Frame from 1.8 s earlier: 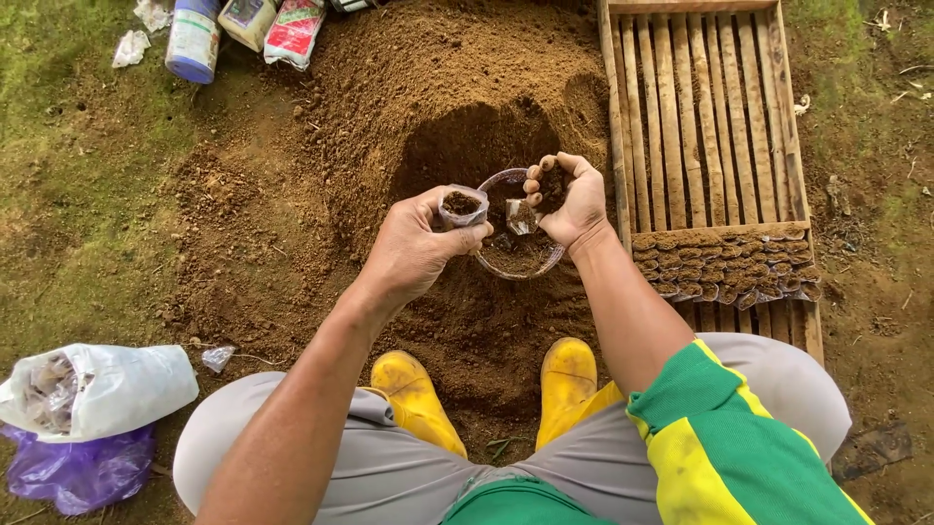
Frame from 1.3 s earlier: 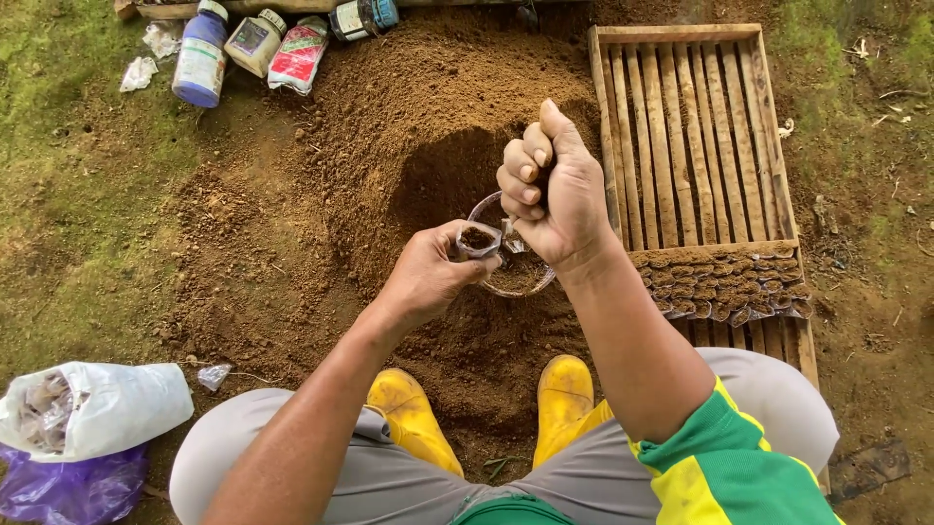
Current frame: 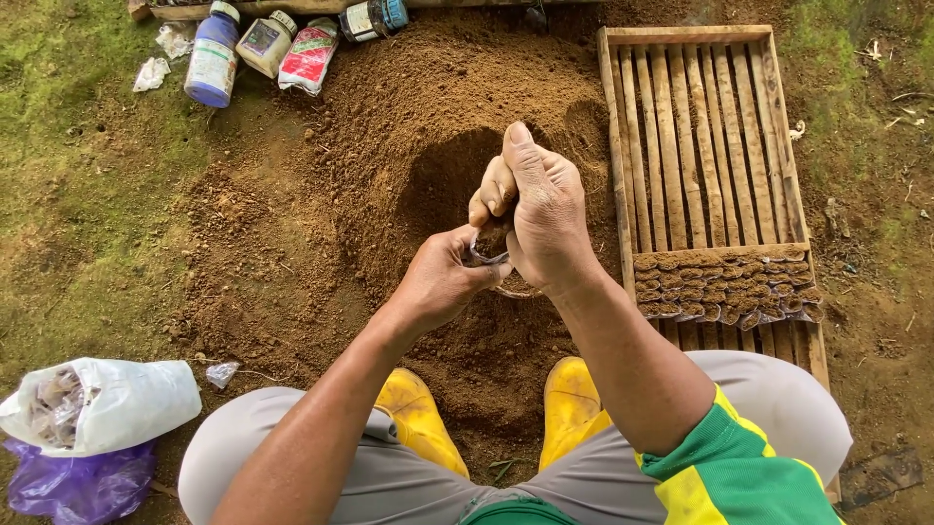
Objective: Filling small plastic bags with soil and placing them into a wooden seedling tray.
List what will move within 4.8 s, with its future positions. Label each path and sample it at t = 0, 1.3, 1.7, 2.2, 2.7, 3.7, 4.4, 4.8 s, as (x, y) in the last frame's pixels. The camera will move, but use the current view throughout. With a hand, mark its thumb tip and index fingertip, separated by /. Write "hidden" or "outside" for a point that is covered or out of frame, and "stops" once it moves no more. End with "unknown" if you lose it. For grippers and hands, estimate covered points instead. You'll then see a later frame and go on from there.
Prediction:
small clear plastic seedling bag with soil: (487, 249) (483, 250) (484, 250) (485, 246) (476, 238) (454, 222) (446, 221) (442, 225)
left hand: (503, 278)/(502, 261) (501, 280)/(504, 255) (503, 277)/(504, 257) (506, 276)/(509, 256) (497, 264)/(496, 252) (482, 246)/(476, 223) stops
right hand: (522, 125)/(514, 197) (522, 128)/(517, 201) (519, 131)/(514, 203) (519, 134)/(513, 205) (561, 116)/(557, 170) (486, 172)/(476, 142) (445, 181)/(442, 152) (433, 200)/(432, 154)

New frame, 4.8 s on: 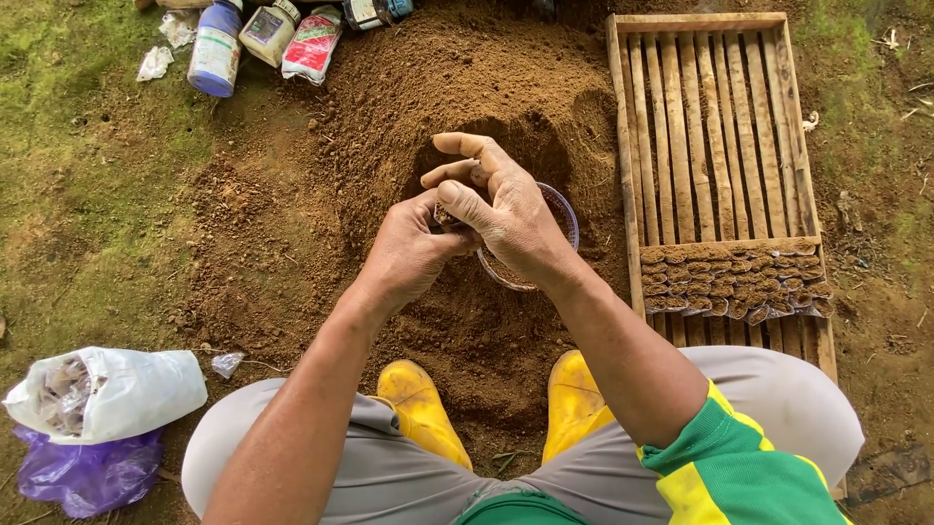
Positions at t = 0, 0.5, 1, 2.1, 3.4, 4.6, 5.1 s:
small clear plastic seedling bag with soil: (448, 216) (450, 212) (437, 205) (441, 212) (451, 226) (859, 239) (790, 332)
left hand: (488, 233)/(480, 217) (485, 236)/(483, 211) (478, 231)/(468, 204) (464, 237)/(463, 211) (476, 259)/(470, 186) (237, 185)/(250, 170) unknown
right hand: (440, 189)/(438, 143) (430, 201)/(434, 141) (441, 202)/(447, 123) (481, 192)/(439, 209) (468, 242)/(455, 205) (849, 247)/(855, 254) (785, 336)/(787, 342)

